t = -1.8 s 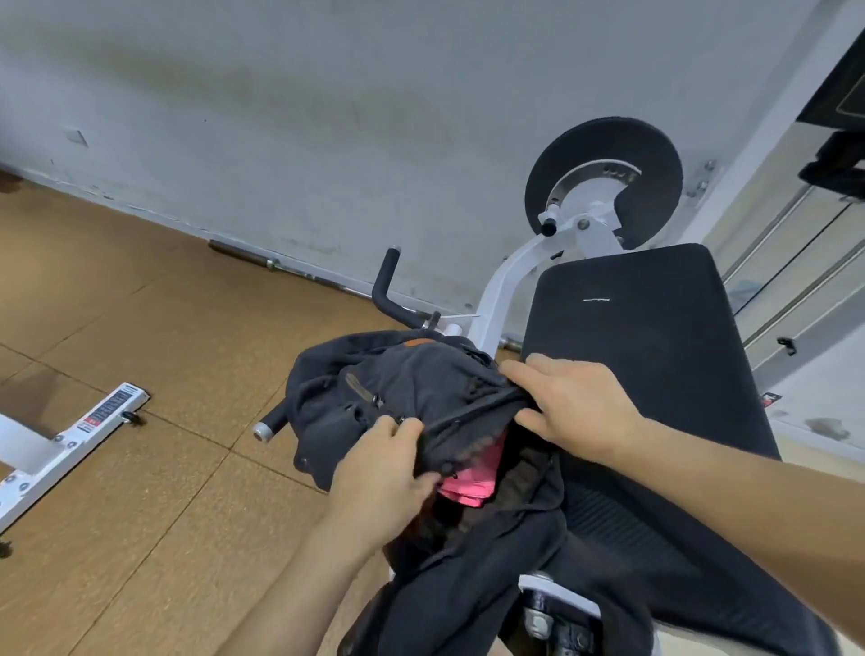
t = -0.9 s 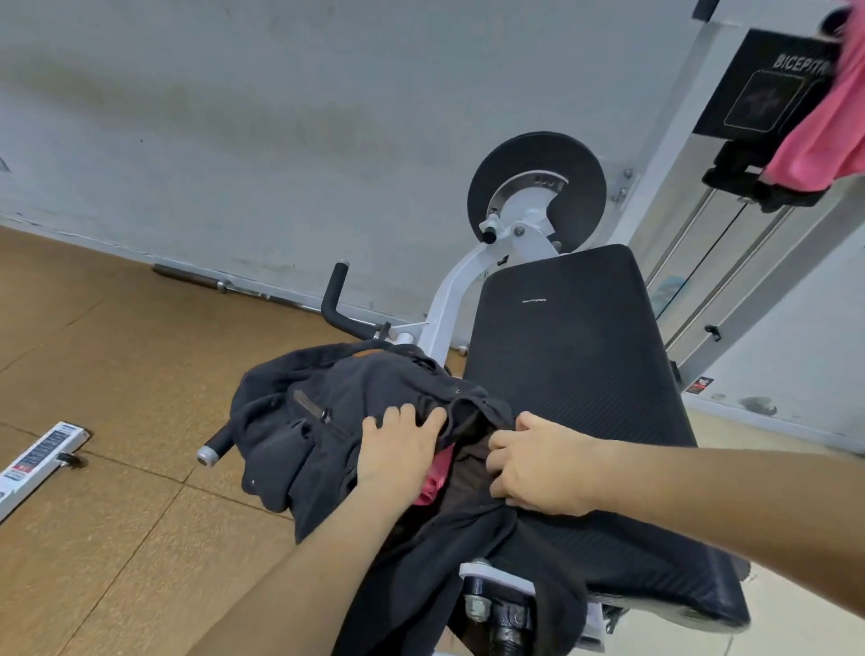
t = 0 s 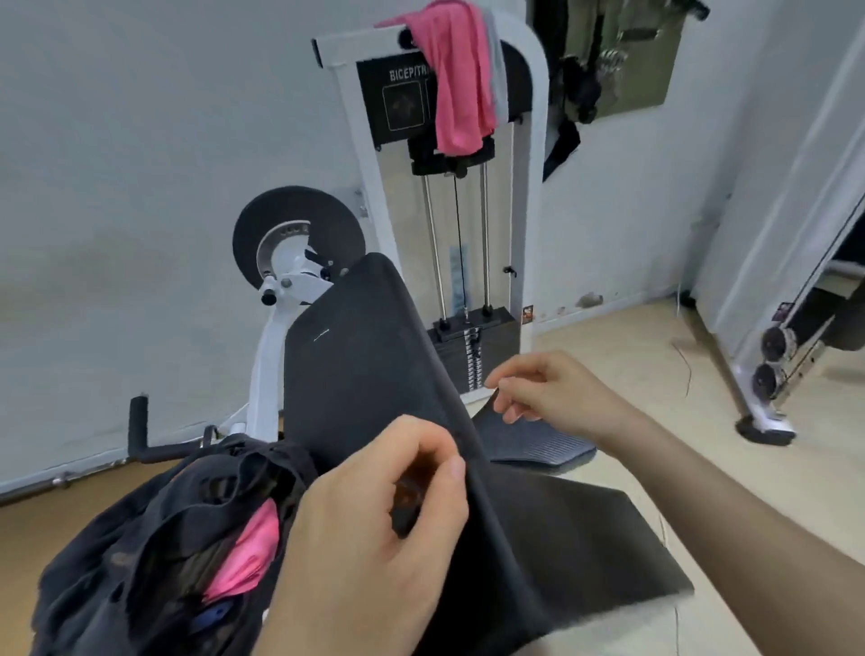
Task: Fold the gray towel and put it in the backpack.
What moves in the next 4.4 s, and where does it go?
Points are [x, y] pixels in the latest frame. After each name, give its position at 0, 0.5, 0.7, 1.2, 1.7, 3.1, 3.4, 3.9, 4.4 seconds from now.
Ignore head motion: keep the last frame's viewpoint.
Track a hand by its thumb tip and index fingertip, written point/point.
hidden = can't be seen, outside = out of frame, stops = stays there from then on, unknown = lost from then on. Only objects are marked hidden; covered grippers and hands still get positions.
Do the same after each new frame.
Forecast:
pink towel: [457, 74] [457, 74] [457, 74] [457, 74] [457, 74] [461, 55] [412, 89] [391, 74] [342, 142]
left hand: [477, 503]/[478, 487] [824, 488]/[862, 496] [801, 459]/[820, 440] [847, 293]/outside [654, 138]/[654, 126] [533, 8]/outside outside [430, 24]/[410, 21] [339, 105]/[350, 103]
right hand: [502, 387]/[487, 395] [785, 447]/[772, 442] outside outside [763, 62]/[738, 68] [505, 13]/outside [450, 1]/outside outside [425, 30]/[416, 21]

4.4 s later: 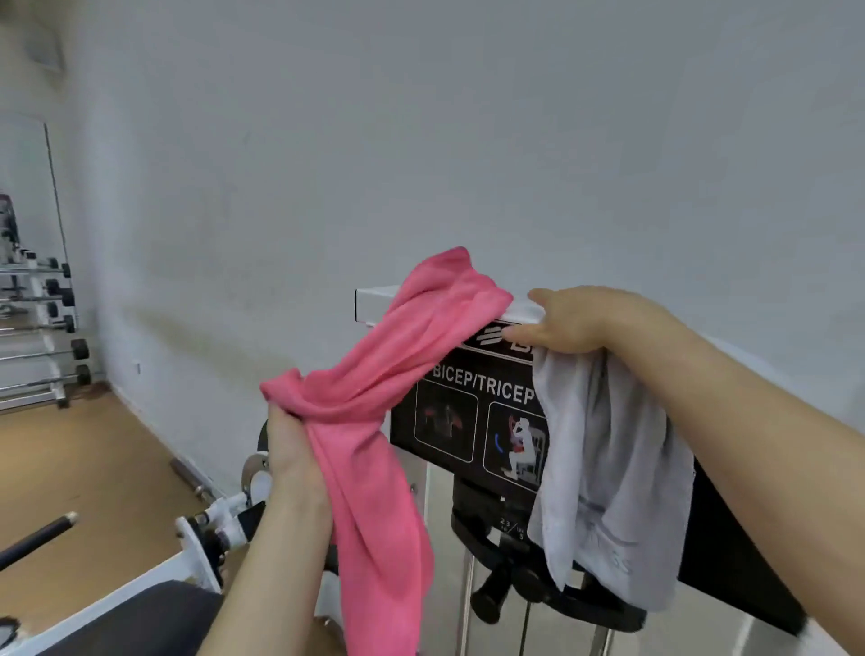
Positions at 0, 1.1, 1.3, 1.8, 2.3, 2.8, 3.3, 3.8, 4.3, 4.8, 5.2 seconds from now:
pink towel: [372, 413] outside outside outside outside outside outside outside outside outside outside
left hand: [273, 385]/[310, 386] outside outside unknown
right hand: [500, 334]/[531, 312] outside outside outside outside outside outside [163, 615]/[157, 625] outside/[83, 636] [172, 548]/[159, 551] [102, 624]/[105, 617]

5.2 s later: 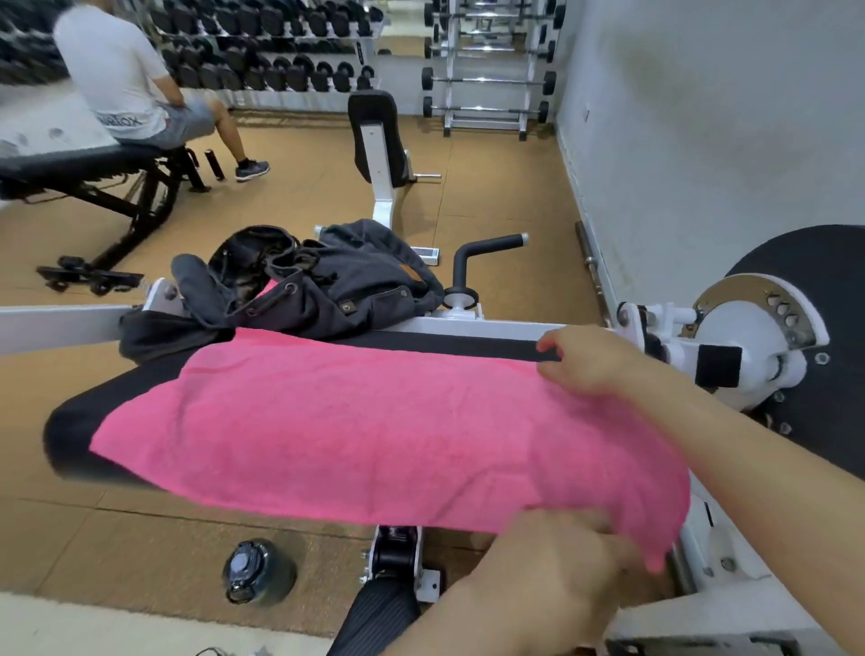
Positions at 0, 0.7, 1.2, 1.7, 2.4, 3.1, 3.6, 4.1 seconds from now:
pink towel: [392, 433] [290, 454] [264, 437] [301, 408] [373, 428] [380, 428] [446, 435] [455, 441]
left hand: [610, 593]/[628, 578] [121, 414]/[111, 418] [106, 425]/[93, 425] [73, 433]/[81, 422] [146, 392]/[198, 338] [325, 431]/[346, 408] [575, 495]/[618, 436] [538, 554]/[542, 503]
right hand: [540, 362]/[540, 354] [196, 334]/[225, 352] [215, 342]/[223, 337] [133, 359]/[150, 333] [235, 339]/[228, 348] [361, 324]/[330, 322] [541, 373]/[519, 323] [632, 445]/[617, 426]

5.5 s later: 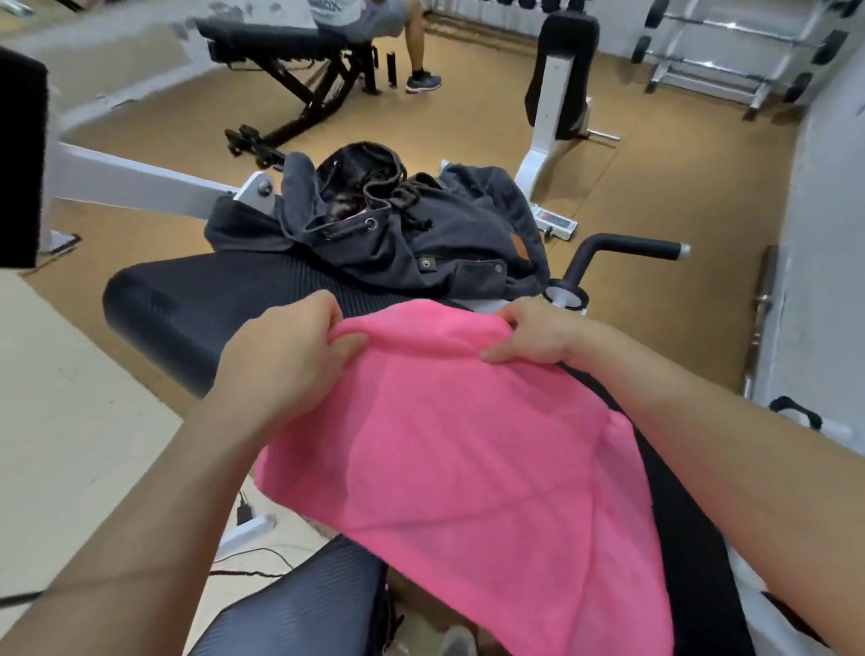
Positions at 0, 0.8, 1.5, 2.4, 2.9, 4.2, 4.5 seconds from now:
pink towel: [466, 453] [392, 393] [405, 413] [409, 412] [415, 413] [406, 399] [439, 426]
left hand: [362, 321]/[331, 330] [486, 485]/[459, 477] [502, 551]/[513, 578] [529, 571]/[521, 584] [534, 573]/[545, 566] [340, 499]/[365, 431] [345, 494]/[375, 461]
right hand: [478, 356]/[491, 349] [497, 331]/[504, 330] [527, 345]/[526, 321] [548, 363]/[548, 358] [556, 383]/[560, 377] [415, 516]/[391, 423] [545, 560]/[523, 499]

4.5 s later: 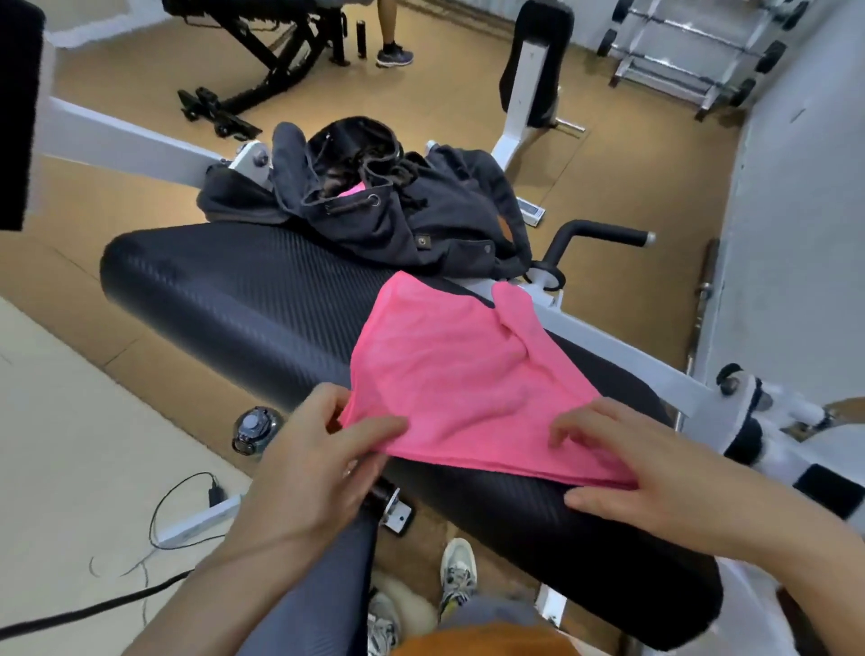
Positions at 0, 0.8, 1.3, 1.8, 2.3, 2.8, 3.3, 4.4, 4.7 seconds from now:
pink towel: [466, 385] [456, 409] [450, 413] [447, 415] [495, 426] [490, 435] [505, 370] [480, 361] [488, 350]
left hand: [383, 446]/[407, 418] [251, 329]/[283, 328] [404, 442]/[358, 372] [494, 526]/[476, 463] [421, 476]/[436, 457] [325, 498]/[380, 410] [399, 315]/[374, 348] [406, 390]/[460, 337] [408, 349]/[430, 330]
right hand: [560, 496]/[541, 447] [528, 538]/[507, 524] [546, 371]/[554, 371] [575, 385]/[586, 367] [655, 531]/[627, 462] [682, 520]/[645, 474] [635, 370]/[614, 364] [497, 374]/[481, 326] [539, 425]/[500, 349]

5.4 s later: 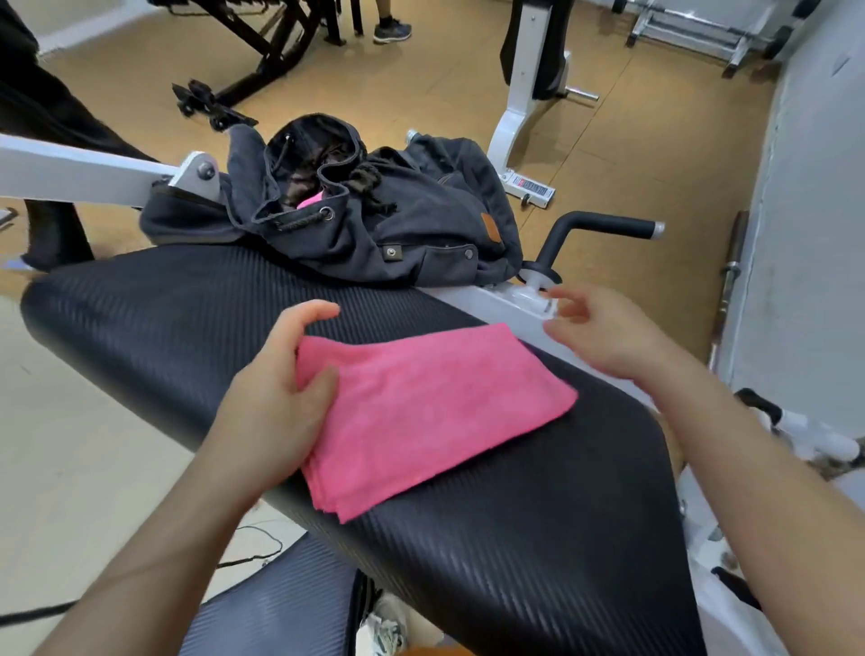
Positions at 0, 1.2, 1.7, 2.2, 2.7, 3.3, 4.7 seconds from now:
pink towel: [426, 410] [389, 365] [393, 393] [392, 406] [371, 396] [392, 368] [436, 305]
left hand: [336, 367]/[346, 297] [376, 284]/[355, 280] [352, 390]/[375, 361] [341, 402]/[347, 380] [370, 515]/[379, 399] [347, 336]/[322, 328] [416, 322]/[393, 360]
right hand: [542, 322]/[541, 287] [465, 260]/[366, 299] [435, 360]/[408, 345] [400, 361]/[412, 354] [381, 532]/[358, 401] [430, 345]/[449, 316] [433, 274]/[454, 249]

